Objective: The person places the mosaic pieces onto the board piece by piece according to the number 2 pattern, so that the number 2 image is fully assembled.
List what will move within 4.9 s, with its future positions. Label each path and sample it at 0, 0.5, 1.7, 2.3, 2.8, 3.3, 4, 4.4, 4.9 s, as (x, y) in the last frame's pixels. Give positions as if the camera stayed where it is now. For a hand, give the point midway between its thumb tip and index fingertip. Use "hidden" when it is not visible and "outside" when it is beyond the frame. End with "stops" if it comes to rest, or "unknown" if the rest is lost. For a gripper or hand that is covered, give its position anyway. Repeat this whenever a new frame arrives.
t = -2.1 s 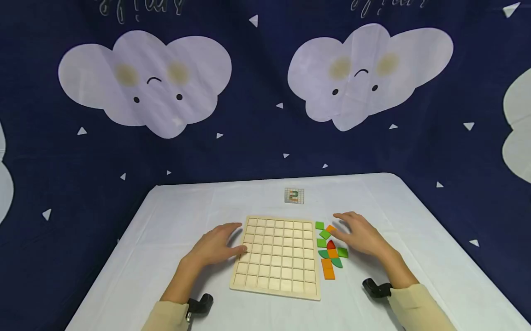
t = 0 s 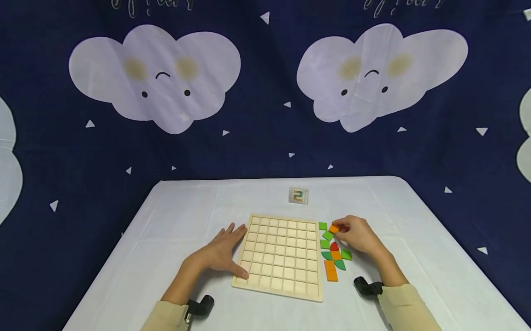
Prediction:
orange square tile: (334, 229) (324, 227) (305, 229) (296, 229) (288, 229) (281, 229) (270, 230) stops
right hand: (336, 230) (326, 229) (305, 229) (296, 229) (288, 228) (281, 229) (270, 231) stops

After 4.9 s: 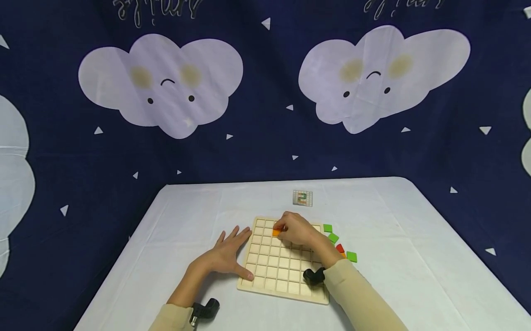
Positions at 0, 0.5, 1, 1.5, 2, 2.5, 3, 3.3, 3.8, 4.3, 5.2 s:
right hand: (275, 234) (275, 233) (278, 229) (292, 226) (309, 221) (322, 223) stops

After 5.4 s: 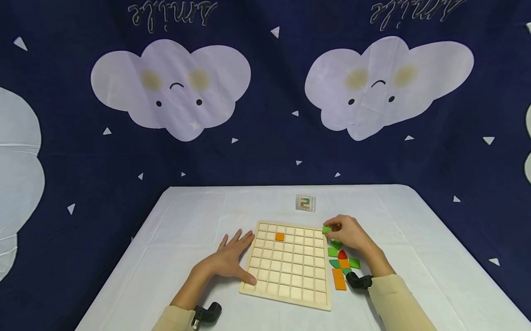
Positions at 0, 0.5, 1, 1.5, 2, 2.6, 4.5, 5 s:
light green square tile: (327, 230) (315, 230) (300, 232) (292, 235) stops
right hand: (326, 230) (313, 231) (299, 233) (290, 236) (287, 239) (295, 233) (328, 252) (333, 258)

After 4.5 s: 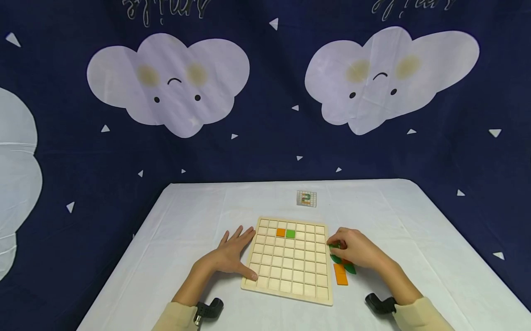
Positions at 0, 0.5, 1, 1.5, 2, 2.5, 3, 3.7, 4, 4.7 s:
right hand: (329, 248) (334, 254) (340, 262) (346, 268) (357, 269) (356, 268) (353, 270) (356, 271) (356, 269) (356, 262)

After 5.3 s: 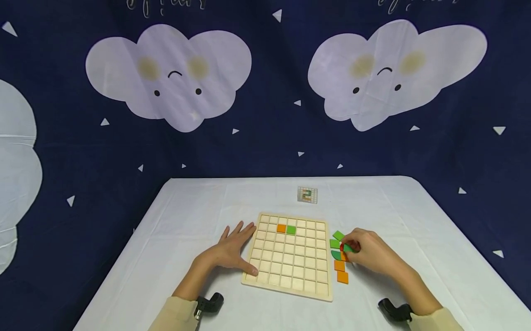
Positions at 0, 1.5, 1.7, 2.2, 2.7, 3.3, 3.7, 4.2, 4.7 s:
teal quarter-circle tile: (348, 249) (316, 231) (311, 229) (304, 231) stops
right hand: (345, 250) (313, 231) (309, 230) (302, 231) (298, 231) (297, 232) (297, 232) (300, 230) (310, 230)

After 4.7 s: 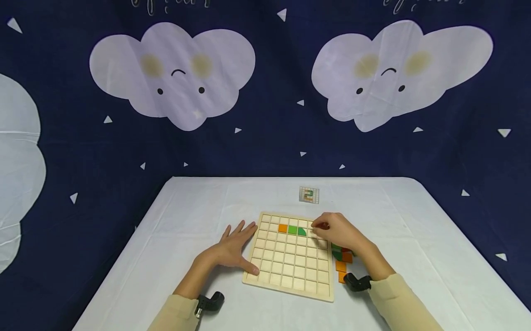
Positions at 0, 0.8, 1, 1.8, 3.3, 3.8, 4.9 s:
right hand: (312, 230) (329, 238) (334, 240) (350, 243) (358, 250) (357, 251) (355, 255)

